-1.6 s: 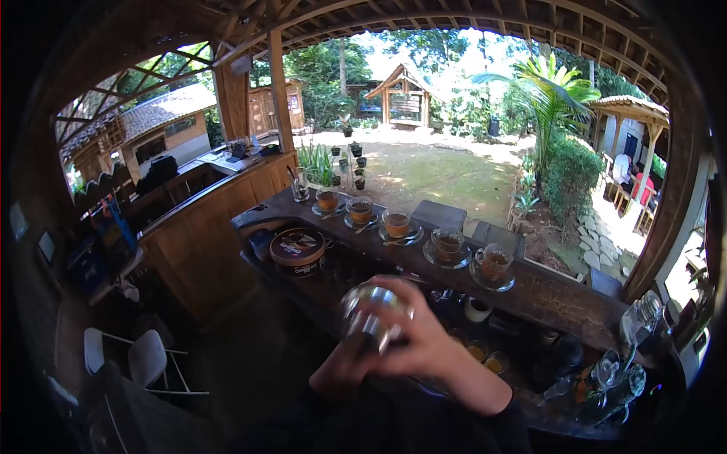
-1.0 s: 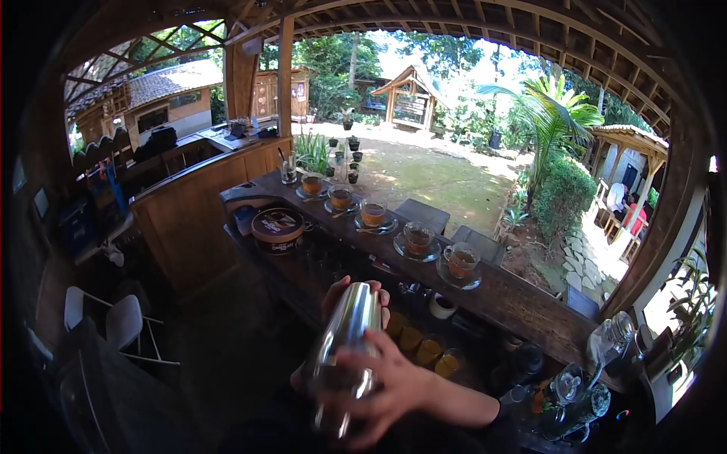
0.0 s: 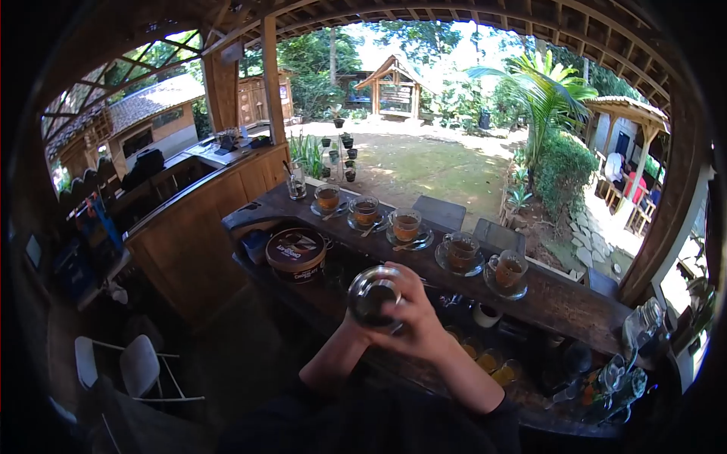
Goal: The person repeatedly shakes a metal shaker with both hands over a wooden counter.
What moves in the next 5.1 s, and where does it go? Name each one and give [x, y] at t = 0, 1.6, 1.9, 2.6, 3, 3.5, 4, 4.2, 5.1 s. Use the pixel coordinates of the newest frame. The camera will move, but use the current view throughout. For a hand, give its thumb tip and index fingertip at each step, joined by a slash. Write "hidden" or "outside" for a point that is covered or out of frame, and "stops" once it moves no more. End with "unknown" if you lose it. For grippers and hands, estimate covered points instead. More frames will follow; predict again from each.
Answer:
stainless steel cocktail shaker: [378, 299] [453, 451] [469, 422] [408, 340] [386, 324] [580, 374] [648, 423] hidden outside
left hand: [364, 275]/[390, 277] [425, 351]/[465, 358] [440, 355]/[461, 350] [388, 295]/[416, 298] [377, 269]/[405, 269] [546, 324]/[557, 341] [639, 386]/[636, 404] unknown
right hand: [369, 344]/[371, 332] outside outside [409, 394]/[420, 376] [384, 376]/[380, 365] [553, 392]/[622, 396] unknown

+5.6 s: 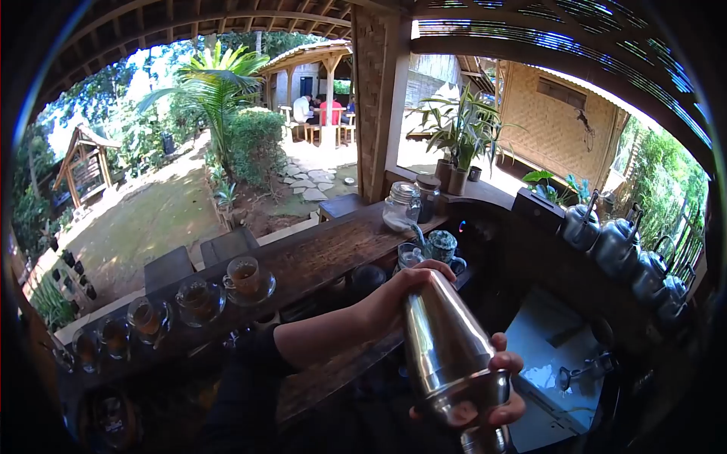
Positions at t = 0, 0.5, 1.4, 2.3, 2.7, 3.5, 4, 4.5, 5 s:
stainless steel cocktail shaker: [452, 354] [483, 343] [522, 295] [501, 273] [499, 292] [474, 349] [479, 312] [494, 282] [365, 324]
left hand: [420, 266]/[448, 275] [436, 263]/[457, 267] [480, 257]/[490, 257] [458, 255]/[470, 258] [450, 255]/[468, 257] [420, 268]/[458, 265] [446, 269]/[464, 272] [444, 260]/[459, 262] [310, 304]/[335, 288]
right hand: [419, 389]/[492, 383] [441, 390]/[533, 364] [502, 320]/[564, 308] [494, 291]/[536, 274] [484, 314]/[539, 310] [448, 386]/[525, 363] [476, 341]/[520, 343] [498, 319]/[536, 281] [397, 374]/[427, 356]

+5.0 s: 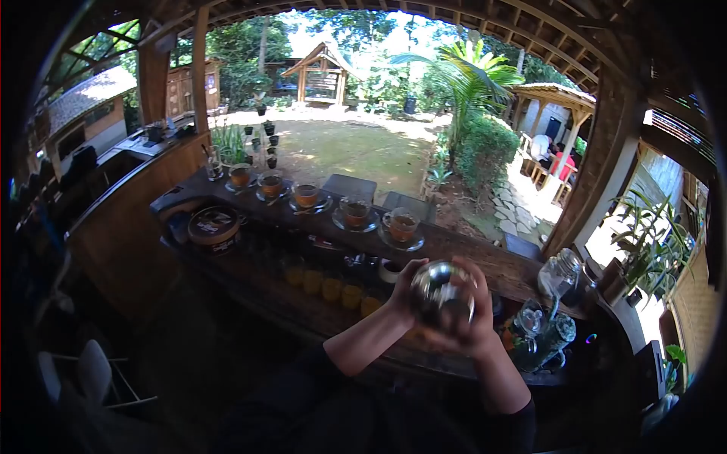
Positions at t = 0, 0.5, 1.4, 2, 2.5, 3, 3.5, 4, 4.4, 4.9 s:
stainless steel cocktail shaker: [443, 295] [238, 222] [206, 215] [252, 290] [345, 354] [357, 370] [285, 290] [266, 229] [268, 214] [267, 225]
left hand: [425, 259]/[452, 265] [244, 226]/[255, 216] [202, 222]/[218, 213] [245, 232]/[270, 233] [328, 260]/[363, 266] [327, 282]/[357, 283] [278, 257]/[293, 245] [259, 243]/[274, 236] [260, 225]/[276, 221] [257, 222]/[272, 217]
right hand: [422, 341]/[450, 332] [227, 258]/[217, 224] [190, 247]/[191, 210] [251, 339]/[240, 320] [361, 422]/[354, 430] outside/[363, 439] [288, 333]/[272, 333] [245, 251]/[261, 206] [243, 244]/[253, 205] [242, 258]/[249, 222]

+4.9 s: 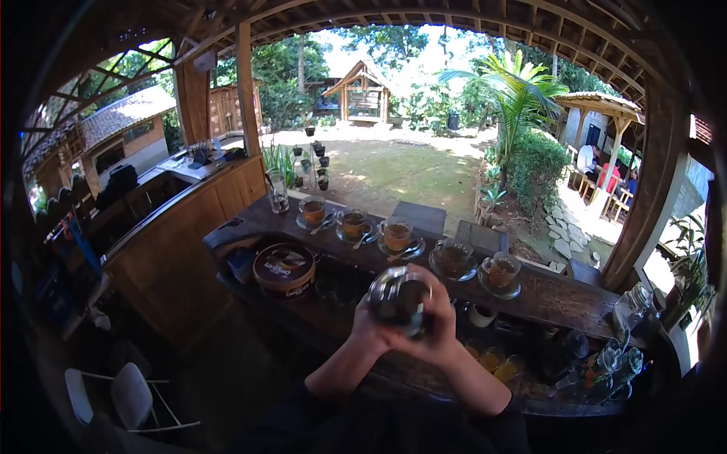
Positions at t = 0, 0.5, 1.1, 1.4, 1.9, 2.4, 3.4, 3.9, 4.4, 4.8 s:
stainless steel cocktail shaker: [399, 301] [442, 356] [502, 447] [499, 402] [538, 401] [488, 426] [395, 349] [463, 373] [457, 367] [446, 352]
left hand: [368, 286]/[391, 282] [421, 299]/[443, 299] [477, 346]/[516, 349] [463, 360]/[485, 350] [483, 368]/[512, 366] [446, 344]/[476, 342] [380, 274]/[408, 280] [434, 312]/[457, 314] [427, 361]/[434, 359] [416, 305]/[444, 302]
right hand: [384, 353]/[400, 314] [441, 402]/[463, 409] outside [521, 441]/[548, 438] [542, 449]/[598, 431] outside [394, 399]/[400, 408] [476, 420]/[500, 423] [477, 411]/[493, 399] [457, 399]/[481, 381]

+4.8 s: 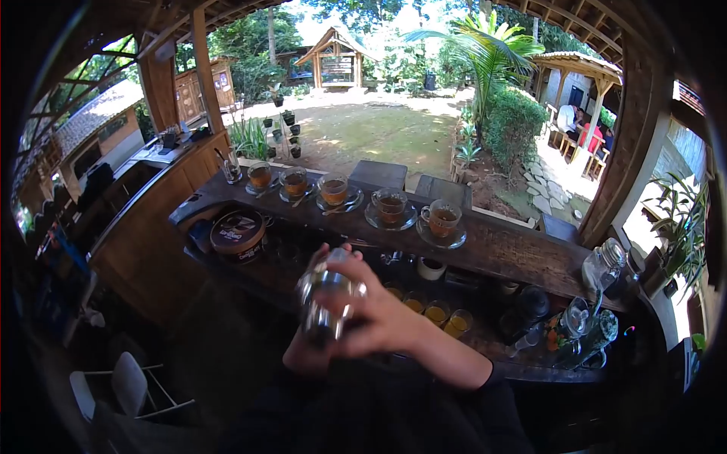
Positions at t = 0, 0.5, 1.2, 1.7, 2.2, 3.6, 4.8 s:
stainless steel cocktail shaker: [327, 295] [292, 249] [283, 345] [429, 405] [547, 377] [599, 350] hidden
left hand: [313, 250]/[339, 247] [288, 238]/[302, 233] [276, 244]/[305, 251] [396, 308]/[431, 316] [519, 312]/[537, 318] [604, 293]/[608, 321] [688, 282]/[687, 306]
right hand: [332, 344]/[329, 322] [276, 287]/[265, 262] [298, 407]/[280, 438] [428, 452]/outside [523, 431]/[585, 428] [554, 376]/[609, 421] unknown

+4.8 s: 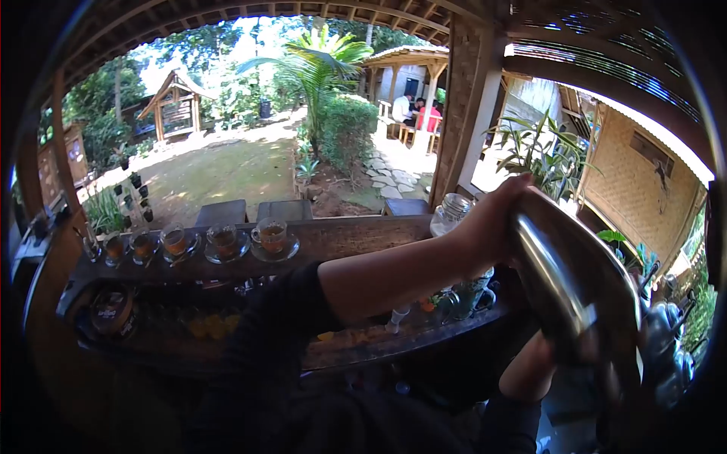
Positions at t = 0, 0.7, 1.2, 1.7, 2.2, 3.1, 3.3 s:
stainless steel cocktail shaker: [577, 289] [515, 276] [414, 332] [168, 314] [83, 317] [79, 326] [80, 315]
left hand: [515, 184]/[532, 206] [467, 172]/[499, 191] [370, 196]/[412, 213] [177, 212]/[202, 217] [93, 251]/[95, 250] [82, 284]/[87, 282] [88, 285]/[94, 284]
right hand: [575, 324]/[608, 273] [493, 309]/[559, 314] [360, 329]/[461, 296] [178, 373]/[137, 368] [90, 347]/[68, 363] [84, 357]/[65, 356] [84, 342]/[61, 324]

